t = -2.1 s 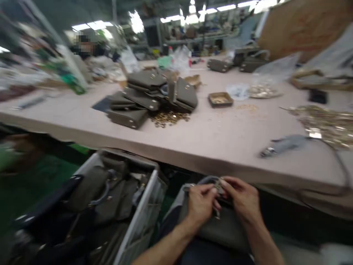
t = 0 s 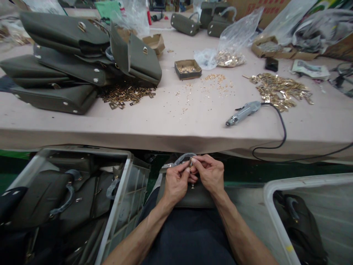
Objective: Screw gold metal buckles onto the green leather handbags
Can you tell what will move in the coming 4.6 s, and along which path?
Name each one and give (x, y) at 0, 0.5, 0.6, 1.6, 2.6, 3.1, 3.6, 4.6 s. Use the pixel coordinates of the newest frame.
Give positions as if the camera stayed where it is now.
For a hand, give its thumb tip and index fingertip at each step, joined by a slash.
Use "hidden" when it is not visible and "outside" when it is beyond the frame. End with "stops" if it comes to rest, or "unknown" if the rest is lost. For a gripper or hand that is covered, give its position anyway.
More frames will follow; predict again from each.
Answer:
gold metal buckle: (191, 163) (190, 163) (190, 162) (192, 166) (190, 164) (186, 163) (184, 162) (181, 161)
green leather handbag: (192, 192) (193, 192) (193, 193) (196, 194) (193, 193) (191, 193) (191, 188) (192, 178)
right hand: (193, 159)/(192, 159) (195, 162)/(191, 157) (195, 162)/(190, 157) (194, 161)/(191, 159) (191, 161)/(187, 160) (189, 164)/(184, 163) (242, 108)/(252, 107) (249, 94)/(252, 98)

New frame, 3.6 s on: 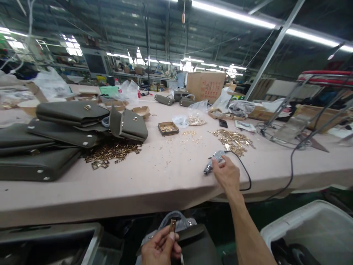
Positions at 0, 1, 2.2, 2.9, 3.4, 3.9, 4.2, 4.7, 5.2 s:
grey corded electric screwdriver: (215, 161) (216, 159) (194, 158) (194, 158) (196, 158) (203, 171) (206, 194) (205, 199) (206, 202)
green leather handbag: outside (183, 251) (177, 249) (178, 253) (180, 254) outside outside outside outside
right hand: (212, 160)/(218, 158) (213, 149)/(216, 152) (195, 145)/(195, 152) (195, 146)/(195, 152) (198, 145)/(196, 152) (199, 159)/(202, 163) (198, 184)/(203, 184) (196, 189)/(200, 189) (195, 192)/(198, 191)

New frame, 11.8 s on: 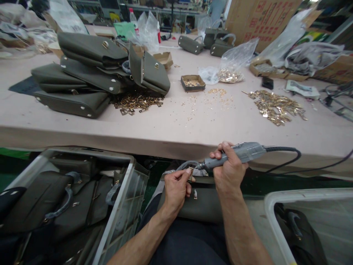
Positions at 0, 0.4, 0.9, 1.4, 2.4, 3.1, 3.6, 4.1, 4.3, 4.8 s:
gold metal buckle: (191, 172) (192, 171) (191, 171) (190, 174) (188, 170) (185, 168) stops
grey corded electric screwdriver: (233, 157) (235, 157) (228, 158) (216, 157) (231, 130) (220, 118) stops
green leather handbag: (195, 200) (196, 201) (195, 202) (194, 204) (193, 191) (191, 187) stops
left hand: (192, 168)/(194, 175) (192, 169)/(195, 176) (192, 171)/(195, 178) (193, 174)/(194, 178) (191, 168)/(192, 172) (188, 168)/(187, 170) stops
right hand: (224, 142)/(227, 145) (219, 144)/(223, 146) (201, 151)/(205, 150) (193, 156)/(196, 153) (219, 126)/(220, 124) (219, 107)/(222, 112) stops

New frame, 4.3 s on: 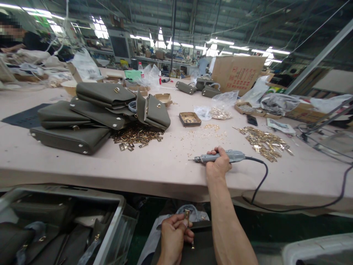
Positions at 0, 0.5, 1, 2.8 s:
grey corded electric screwdriver: (220, 158) (220, 157) (225, 160) (215, 218)
green leather handbag: (197, 245) (197, 246) (197, 251) (193, 258)
left hand: (190, 215)/(188, 217) (191, 216)/(187, 218) (190, 217)/(188, 215) (192, 222)/(195, 221)
right hand: (219, 147)/(221, 151) (219, 147)/(221, 151) (224, 149)/(226, 153) (193, 215)/(198, 211)

